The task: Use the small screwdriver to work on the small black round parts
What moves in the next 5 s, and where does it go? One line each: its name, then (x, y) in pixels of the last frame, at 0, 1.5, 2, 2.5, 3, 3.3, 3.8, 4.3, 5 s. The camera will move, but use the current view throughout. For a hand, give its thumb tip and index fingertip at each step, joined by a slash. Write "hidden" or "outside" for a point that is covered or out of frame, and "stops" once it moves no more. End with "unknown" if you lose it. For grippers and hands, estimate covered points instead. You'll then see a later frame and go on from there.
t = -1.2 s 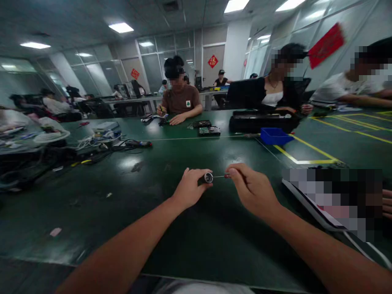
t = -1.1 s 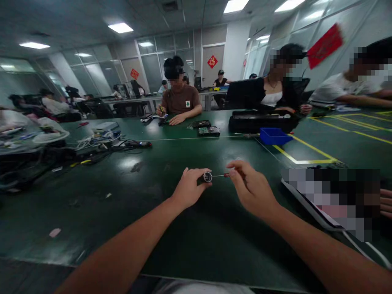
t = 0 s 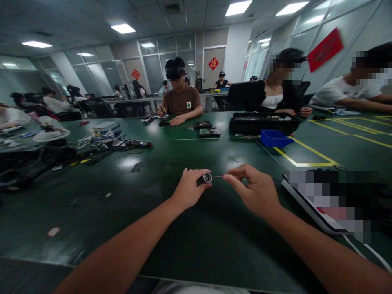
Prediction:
small red-handled screwdriver: (225, 176) (230, 170) (227, 174) (227, 173) (225, 175) (227, 178) (227, 177) (230, 171) (225, 173)
left hand: (210, 184)/(212, 173) (209, 183)/(212, 172) (209, 184)/(212, 174) (208, 182)/(210, 172) (209, 184)/(211, 173) (209, 186)/(212, 175) (210, 186)/(212, 175) (203, 180)/(208, 170) (207, 183)/(210, 172)
right hand: (226, 176)/(228, 175) (237, 162)/(233, 166) (231, 170)/(227, 172) (231, 169)/(228, 169) (227, 173)/(226, 174) (227, 173)/(226, 179) (231, 173)/(226, 169) (235, 161)/(234, 166) (227, 170)/(224, 171)

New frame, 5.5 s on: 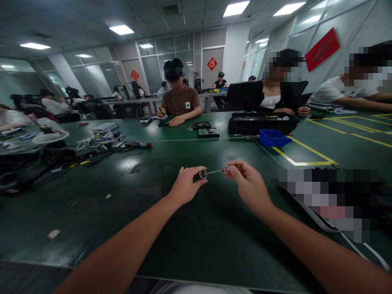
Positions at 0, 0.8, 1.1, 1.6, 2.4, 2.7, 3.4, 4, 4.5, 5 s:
small red-handled screwdriver: (224, 169) (225, 170) (225, 170) (226, 170) (226, 176) (225, 176) (228, 170) (225, 171) (227, 171) (236, 166)
small round silver-rimmed cap: (203, 174) (205, 176) (204, 175) (205, 175) (207, 179) (206, 177) (205, 176) (206, 177) (204, 177) (217, 188)
right hand: (230, 166)/(227, 166) (230, 166)/(226, 169) (230, 166)/(226, 169) (234, 166)/(229, 167) (228, 169)/(224, 175) (229, 171)/(222, 170) (234, 162)/(230, 168) (230, 167)/(227, 168) (233, 165)/(230, 167) (247, 163)/(242, 162)

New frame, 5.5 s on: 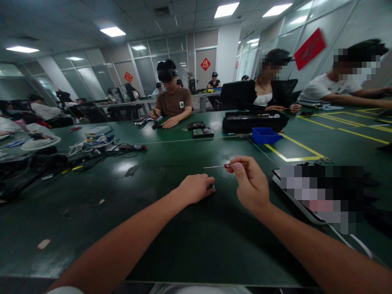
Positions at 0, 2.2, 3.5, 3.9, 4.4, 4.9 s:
small red-handled screwdriver: (226, 166) (221, 170) (220, 171) (220, 171) (226, 165) (219, 173)
black cylindrical part: hidden hidden (33, 201) (139, 180) (198, 180) (194, 179)
right hand: (235, 164)/(231, 162) (226, 165)/(223, 166) (225, 167)/(221, 167) (225, 167)/(222, 167) (233, 162)/(229, 162) (223, 168)/(220, 168)

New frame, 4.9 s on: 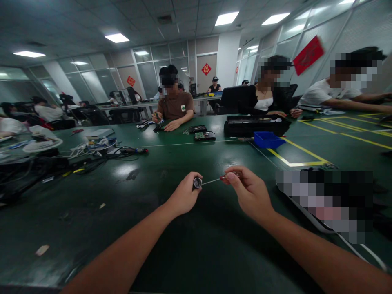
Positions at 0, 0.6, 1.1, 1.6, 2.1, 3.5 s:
small round silver-rimmed cap: (198, 182) (202, 182) (203, 184) (204, 184) (205, 186) (207, 186)
left hand: (199, 188)/(202, 179) (204, 190)/(206, 178) (205, 191)/(208, 180) (207, 190)/(209, 180) (206, 192)/(209, 180) (204, 187)/(207, 184)
right hand: (227, 174)/(224, 173) (222, 176)/(222, 177) (225, 173)/(222, 171) (232, 164)/(229, 168) (227, 173)/(224, 174) (227, 172)/(224, 173)

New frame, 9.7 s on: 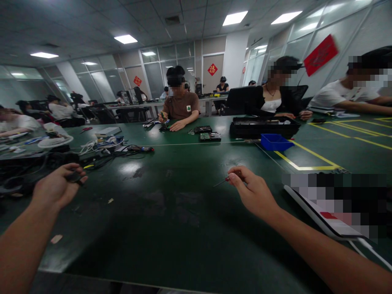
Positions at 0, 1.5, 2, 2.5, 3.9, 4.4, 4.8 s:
black cylindrical part: (73, 177) (203, 183) (201, 181) (202, 183) stops
left hand: (78, 175)/(78, 168) (208, 189)/(211, 177) (207, 187)/(209, 175) (208, 188)/(211, 176) stops
right hand: (231, 174)/(227, 175) (233, 173)/(230, 173) (226, 183)/(225, 181) (229, 179)/(229, 181) (233, 171)/(231, 174) (234, 169)/(238, 182) (231, 176)/(228, 178)

